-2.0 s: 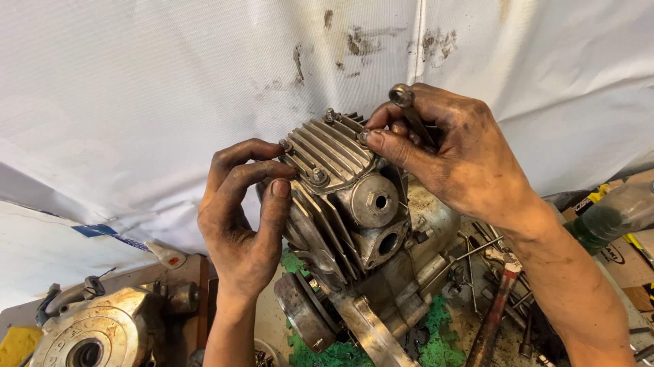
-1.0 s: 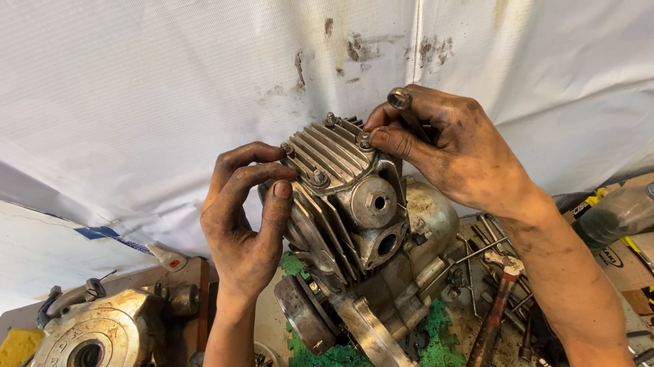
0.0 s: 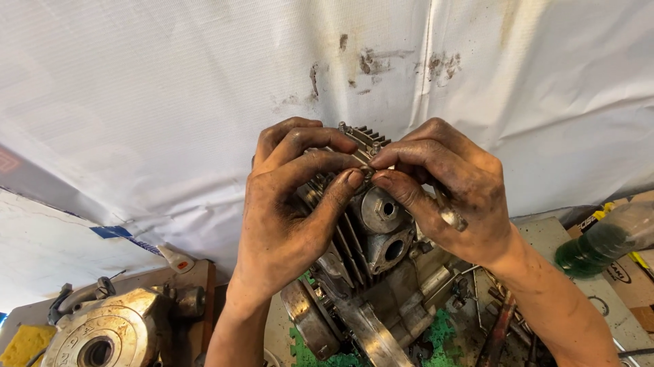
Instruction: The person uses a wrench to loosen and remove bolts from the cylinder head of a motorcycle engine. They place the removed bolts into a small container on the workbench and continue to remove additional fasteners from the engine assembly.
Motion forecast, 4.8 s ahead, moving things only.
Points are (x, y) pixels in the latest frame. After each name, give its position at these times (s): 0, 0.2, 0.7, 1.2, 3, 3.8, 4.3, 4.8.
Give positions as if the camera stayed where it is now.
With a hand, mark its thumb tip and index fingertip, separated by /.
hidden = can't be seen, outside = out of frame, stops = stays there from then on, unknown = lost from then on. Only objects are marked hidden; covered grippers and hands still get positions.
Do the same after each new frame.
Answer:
metal ring wrench: (446, 207) (438, 212) (437, 215) (453, 162) hidden outside outside (439, 340)
left hand: (360, 181)/(360, 165) (357, 181)/(359, 166) (353, 185)/(347, 174) (315, 181)/(310, 169) outside outside outside/(227, 366) (305, 288)/(295, 274)
right hand: (377, 180)/(379, 159) (375, 181)/(380, 163) (370, 186)/(373, 164) (390, 161)/(389, 164) outside outside outside (377, 308)/(367, 259)

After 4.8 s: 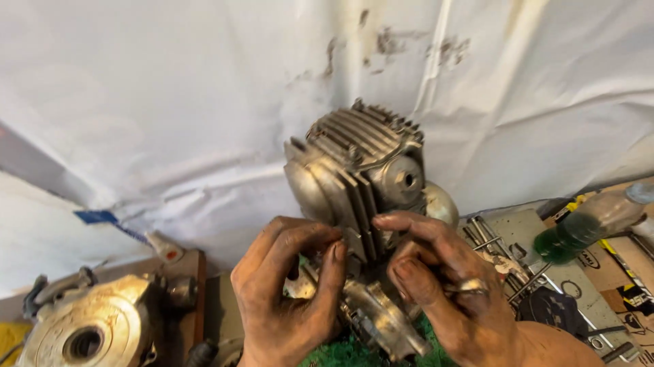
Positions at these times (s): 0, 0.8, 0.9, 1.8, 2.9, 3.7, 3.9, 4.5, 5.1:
metal ring wrench: (465, 288) (430, 122) (435, 121) (435, 142) (447, 201) (432, 168) (447, 169) (481, 208) (314, 342)
small steel washer: (354, 157) (360, 149) (361, 150) (356, 149) (362, 150) (365, 144) (385, 143) (409, 194) outside
left hand: (339, 246)/(331, 230) (353, 146)/(353, 127) (353, 146)/(351, 126) (351, 145)/(343, 136) (346, 186)/(350, 148) (352, 184)/(352, 143) (343, 177)/(343, 154) (311, 245)/(306, 233) outside
right hand: (405, 265)/(390, 223) (374, 150)/(373, 127) (376, 153)/(373, 129) (371, 149)/(381, 137) (390, 176)/(380, 140) (377, 145)/(384, 134) (395, 144)/(400, 139) (413, 202)/(416, 201) outside

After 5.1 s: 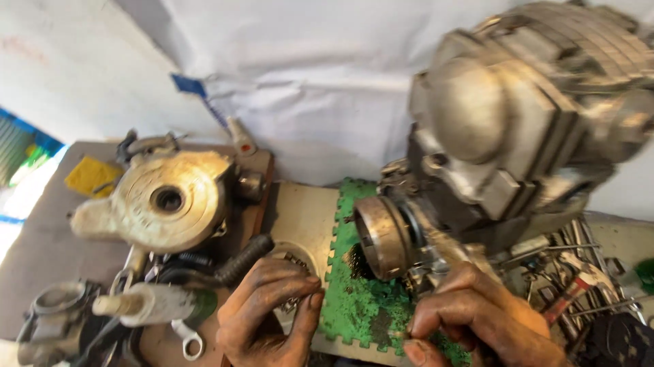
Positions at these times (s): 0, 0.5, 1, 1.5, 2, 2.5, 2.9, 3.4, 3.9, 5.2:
metal ring wrench: (399, 258) (293, 280) (305, 267) (584, 286) outside outside outside outside outside outside
small steel washer: (401, 334) (271, 282) hidden hidden hidden hidden hidden hidden hidden hidden
copper-toned washer: hidden hidden hidden hidden hidden (512, 18) (510, 19) (504, 27) (500, 34) (506, 43)
left hand: (317, 286)/(310, 276) (245, 324)/(241, 313) (263, 298)/(259, 287) (381, 228)/(380, 208) (541, 13)/outside outside outside outside outside (535, 25)/(538, 18)
right hand: (405, 330)/(421, 322) (276, 290)/(278, 284) (282, 276)/(286, 269) (524, 283)/(480, 228) outside outside outside outside outside outside

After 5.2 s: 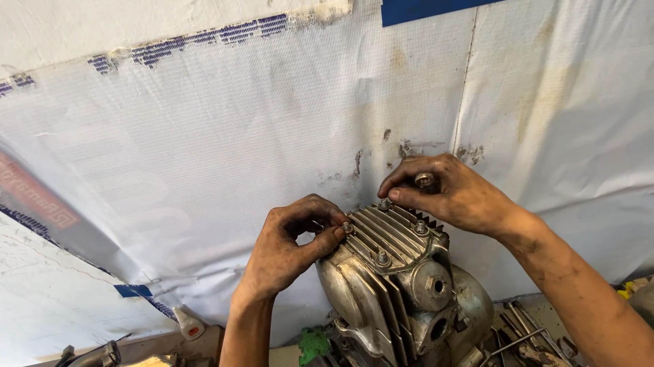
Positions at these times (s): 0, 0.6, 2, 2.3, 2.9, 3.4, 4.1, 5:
metal ring wrench: (425, 181) (433, 177) hidden hidden outside outside hidden (470, 202)
copper-toned washer: (346, 228) (347, 223) outside outside outside hidden hidden hidden
dull metal washer: (384, 206) (384, 206) (384, 206) (384, 206) (384, 206) (384, 206) (384, 206) (397, 210)
left hand: (342, 233)/(345, 225) (343, 228)/(343, 219) outside outside outside outside outside (370, 198)/(384, 214)
right hand: (390, 198)/(384, 197) (390, 201)/(384, 199) outside outside outside outside outside (424, 202)/(415, 213)

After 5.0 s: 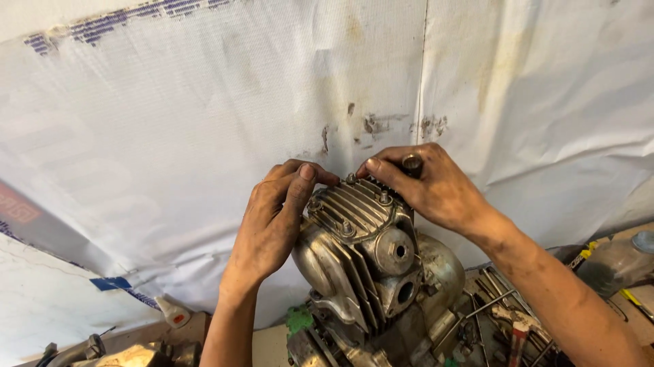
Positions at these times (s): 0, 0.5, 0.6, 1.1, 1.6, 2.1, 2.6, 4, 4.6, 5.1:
metal ring wrench: (412, 165) (412, 163) (408, 163) (409, 162) (398, 147) (404, 147) (433, 183) hidden outside outside
dull metal washer: (352, 181) (351, 181) (350, 181) (350, 179) (351, 179) (350, 173) (354, 205) outside outside outside
left hand: (310, 166)/(332, 184) (316, 160)/(339, 184) (317, 159)/(339, 184) (324, 167)/(341, 181) (341, 178)/(340, 176) (343, 175)/(342, 172) (341, 208)/(341, 197) outside outside outside
right hand: (368, 169)/(365, 181) (373, 167)/(356, 181) (369, 169)/(353, 182) (369, 173)/(351, 178) (362, 179)/(355, 177) (361, 175)/(352, 169) (370, 214)/(359, 202) outside outside outside

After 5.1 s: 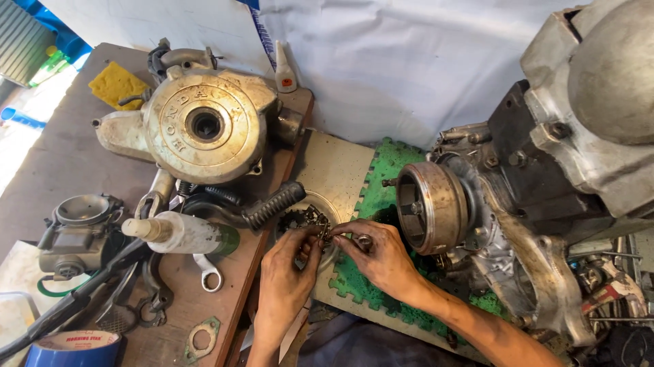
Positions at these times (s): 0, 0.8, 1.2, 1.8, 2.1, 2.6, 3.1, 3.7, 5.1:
metal ring wrench: (362, 242) (638, 337) outside outside outside outside outside outside outside
left hand: (317, 246)/(315, 230) (613, 331)/(597, 308) outside outside outside outside outside outside unknown
right hand: (336, 243)/(332, 232) (570, 328)/(563, 310) outside outside outside outside outside outside outside

